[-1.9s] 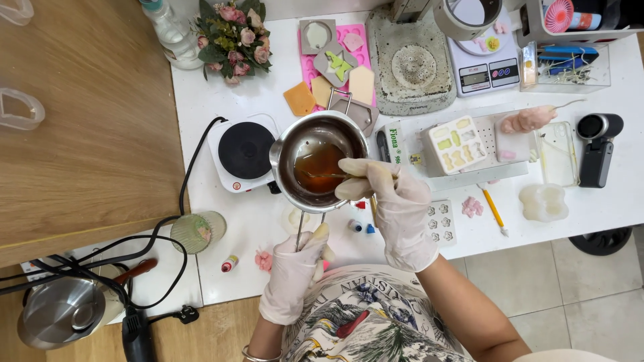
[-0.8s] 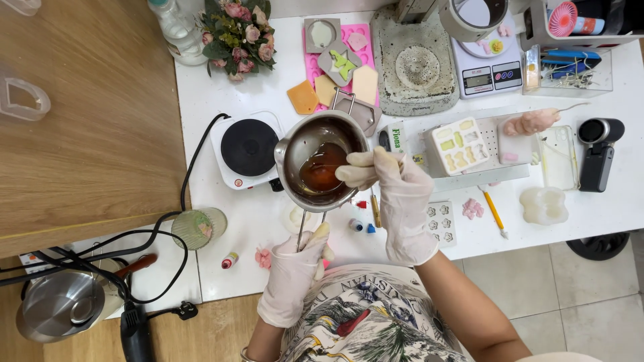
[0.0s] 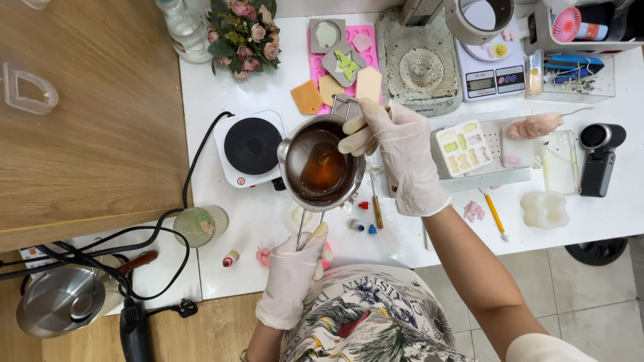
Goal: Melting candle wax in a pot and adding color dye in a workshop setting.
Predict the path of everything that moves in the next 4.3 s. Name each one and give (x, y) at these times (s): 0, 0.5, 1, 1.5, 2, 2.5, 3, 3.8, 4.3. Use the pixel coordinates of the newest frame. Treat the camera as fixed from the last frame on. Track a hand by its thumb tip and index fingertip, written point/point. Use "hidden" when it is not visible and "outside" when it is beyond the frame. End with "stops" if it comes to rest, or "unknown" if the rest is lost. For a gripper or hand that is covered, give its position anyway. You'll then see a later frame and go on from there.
small gold stirring spoon: (348, 139) (341, 128) (331, 121) (345, 132) (346, 127) (348, 145) (345, 132) (349, 133) (347, 148)
right hand: (366, 100)/(356, 124) (349, 93)/(344, 115) (335, 93)/(332, 112) (352, 106)/(349, 126) (350, 116)/(351, 113) (352, 134)/(348, 134) (350, 128)/(351, 124) (355, 128)/(356, 123) (360, 132)/(351, 137)

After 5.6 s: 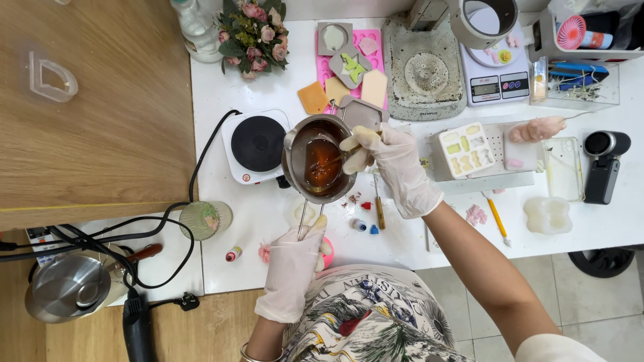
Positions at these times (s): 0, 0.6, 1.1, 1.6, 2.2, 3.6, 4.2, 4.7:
small gold stirring spoon: (348, 154) (346, 132) (353, 139) (349, 138) (349, 140) (350, 130) stops
right hand: (361, 131)/(352, 146) (358, 117)/(349, 124) (364, 126)/(353, 133) (358, 125)/(349, 131) stops

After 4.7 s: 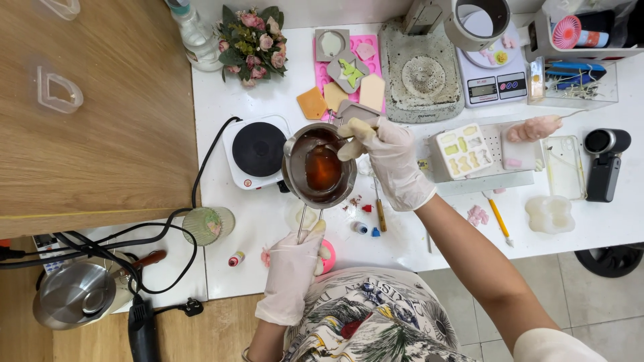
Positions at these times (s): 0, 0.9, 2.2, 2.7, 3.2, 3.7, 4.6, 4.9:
stainless steel melting pot: (319, 165) (320, 162) (311, 150) (313, 151) (314, 155) stops
small gold stirring spoon: (348, 140) (353, 142) (354, 183) (364, 158) (351, 179) (338, 184) (349, 183) (347, 185)
right hand: (357, 126)/(348, 134) (362, 131)/(353, 136) (372, 175)/(357, 176) (399, 158)/(375, 157) (381, 179)/(362, 175) (378, 181)/(353, 185) (379, 190)/(362, 185) (378, 192)/(360, 186)

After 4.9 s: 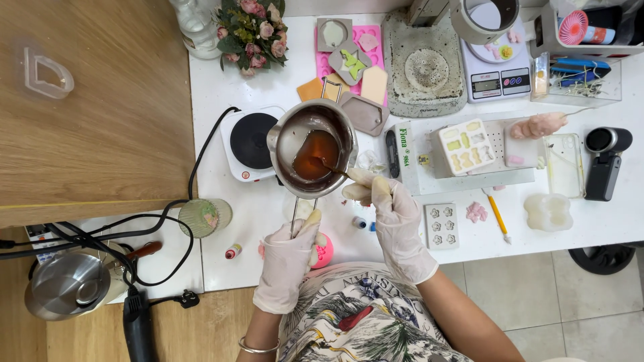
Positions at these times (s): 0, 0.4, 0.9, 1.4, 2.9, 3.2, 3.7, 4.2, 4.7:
stainless steel melting pot: (313, 149) (314, 146) (314, 145) (314, 146) (317, 150) (319, 153) (322, 155) (325, 161) (322, 160)
small gold stirring spoon: (347, 176) (347, 178) (344, 181) (339, 185) (337, 194) (335, 195) (334, 202) (346, 192) (330, 208)
left hand: (317, 218)/(320, 242) (316, 218)/(321, 239) (319, 217)/(321, 240) (318, 219)/(321, 239) (319, 224)/(322, 243) (320, 227)/(321, 249) (322, 229)/(322, 250) (323, 237)/(322, 253) (320, 238)/(321, 248)
right hand: (379, 184)/(360, 177) (378, 185)/(357, 177) (374, 189)/(355, 183) (372, 193)/(350, 186) (374, 195)/(348, 192) (378, 199)/(351, 194) (361, 214)/(348, 204) (381, 203)/(357, 193) (349, 220)/(339, 210)

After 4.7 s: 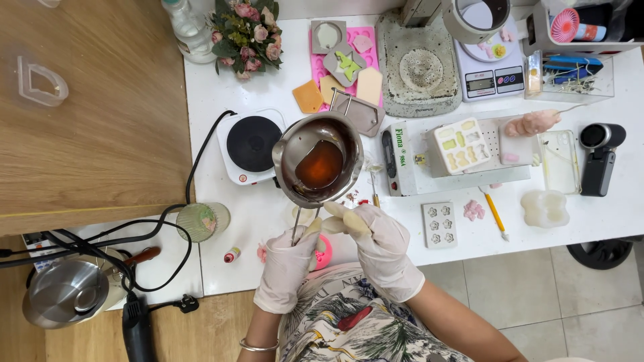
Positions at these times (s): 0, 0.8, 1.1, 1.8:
stainless steel melting pot: (318, 159) (318, 164) (320, 165) (327, 172)
small gold stirring spoon: (326, 206) (333, 199) (326, 210) (338, 182)
right hand: (345, 218)/(336, 208) (350, 214)/(343, 213) (335, 227)/(331, 216) (367, 171)/(341, 179)

